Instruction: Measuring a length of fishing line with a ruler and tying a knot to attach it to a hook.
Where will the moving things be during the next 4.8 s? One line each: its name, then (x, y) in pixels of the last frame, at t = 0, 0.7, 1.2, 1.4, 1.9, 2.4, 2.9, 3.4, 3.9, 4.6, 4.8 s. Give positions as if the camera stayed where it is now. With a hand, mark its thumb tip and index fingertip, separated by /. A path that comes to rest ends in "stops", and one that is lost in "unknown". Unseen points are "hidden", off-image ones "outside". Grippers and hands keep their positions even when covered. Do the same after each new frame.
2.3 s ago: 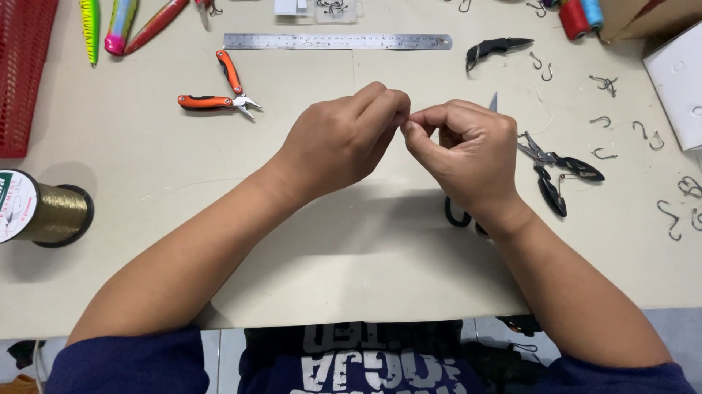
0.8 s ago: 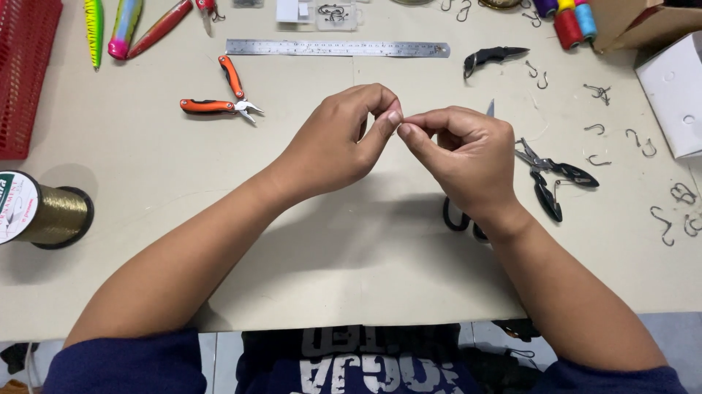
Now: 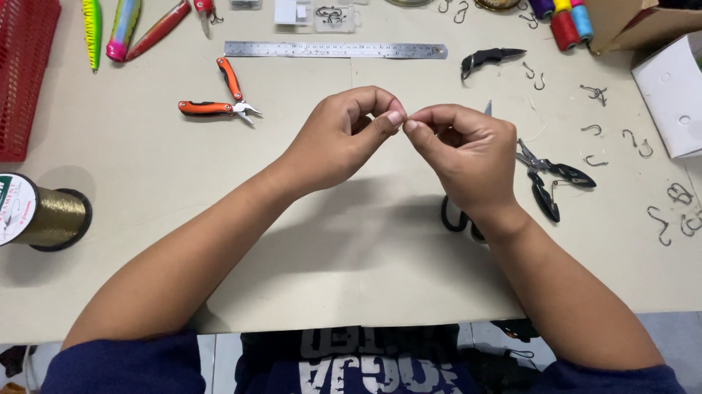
left hand: (396, 117)/(402, 124) (400, 120)/(406, 127) (398, 128)/(403, 131) (400, 122)/(404, 121) (398, 121)/(404, 121) (391, 134)/(403, 131) (397, 134)/(404, 126) (404, 132)/(411, 126) (400, 124)/(407, 116) (399, 126)/(408, 120) (398, 132)/(409, 127)
right hand: (415, 125)/(411, 120) (420, 112)/(421, 111) (429, 105)/(426, 105) (430, 106)/(425, 104) (428, 103)/(425, 102) (422, 107)/(420, 106) (432, 105)/(433, 102) (434, 105)/(436, 103) (438, 100)/(437, 96) (425, 103)/(426, 100) (421, 107)/(425, 103)

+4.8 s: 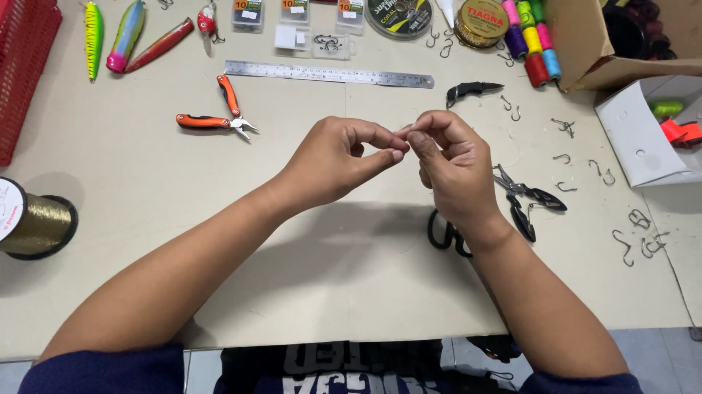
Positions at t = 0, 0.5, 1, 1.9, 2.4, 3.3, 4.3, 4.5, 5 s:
thin clear fishing line: (408, 139) (410, 139) (419, 127) (421, 138) (420, 130) (421, 132) (424, 125) stops
left hand: (393, 154)/(402, 149) (391, 142)/(405, 135) (408, 119)/(428, 119) (410, 141)/(416, 149) (413, 112)/(417, 117) (425, 108)/(433, 107) (415, 105)/(424, 107) (415, 106)/(423, 106) (418, 109)/(427, 112)
right hand: (414, 131)/(417, 128) (426, 123)/(428, 125) (428, 125)/(428, 128) (433, 129)/(433, 138) (434, 133)/(435, 139) (435, 140)/(429, 147) (441, 132)/(437, 134) (436, 131)/(436, 133) (429, 129)/(428, 131)

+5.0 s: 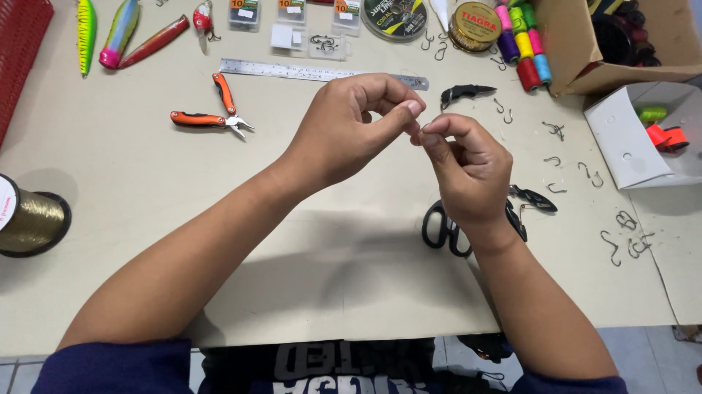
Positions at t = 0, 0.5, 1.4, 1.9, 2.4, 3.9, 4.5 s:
left hand: (415, 108)/(423, 112) (417, 108)/(426, 112) (424, 134)/(428, 123) (420, 129)/(426, 125) (414, 133)/(416, 132) (414, 128)/(413, 128) (418, 133)/(423, 137)

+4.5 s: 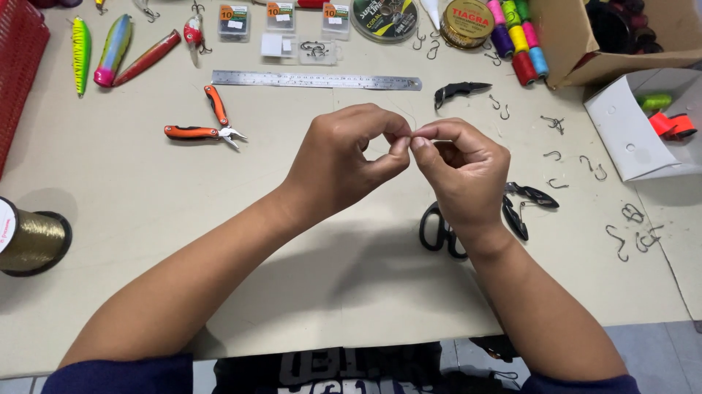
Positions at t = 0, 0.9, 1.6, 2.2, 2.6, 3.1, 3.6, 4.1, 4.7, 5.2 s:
thin clear fishing line: (411, 136) (417, 149) (416, 143) (407, 134) (406, 134) (407, 136) (407, 141) (409, 142) (412, 142) (413, 145)
left hand: (403, 137)/(408, 141) (412, 144)/(416, 148) (407, 141)/(410, 142) (396, 134)/(402, 136) (395, 139)/(403, 142) (398, 141)/(401, 141) (396, 147)/(398, 150) (394, 150)/(396, 153) (392, 152)/(410, 137) (396, 151)/(411, 146)
right hand: (415, 136)/(417, 133) (427, 145)/(425, 146) (420, 143)/(423, 139) (442, 128)/(437, 122) (452, 118)/(445, 103) (417, 130)/(414, 129) (423, 134)/(418, 135) (429, 137)/(422, 136) stops

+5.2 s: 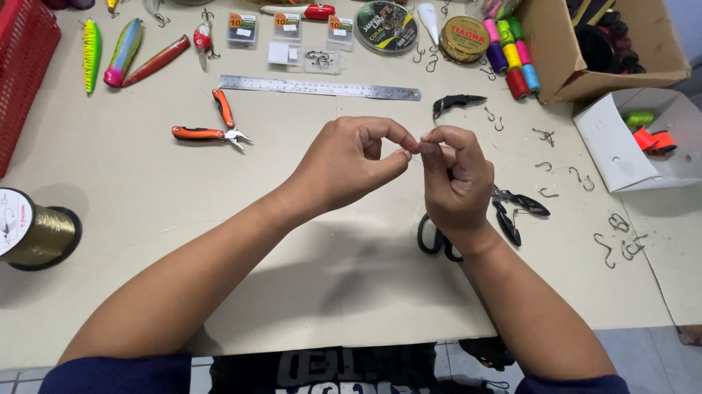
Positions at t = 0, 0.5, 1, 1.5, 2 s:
thin clear fishing line: (417, 150) (421, 151) (422, 160) (425, 159) (402, 154)
left hand: (400, 154)/(415, 151) (405, 156)/(412, 154) (399, 160)/(410, 156) (399, 159)/(414, 159) (374, 155)/(389, 158)
right hand: (431, 141)/(424, 142) (432, 142)/(429, 139) (437, 137)/(431, 134) (439, 129)/(434, 124) (417, 136)/(413, 135)

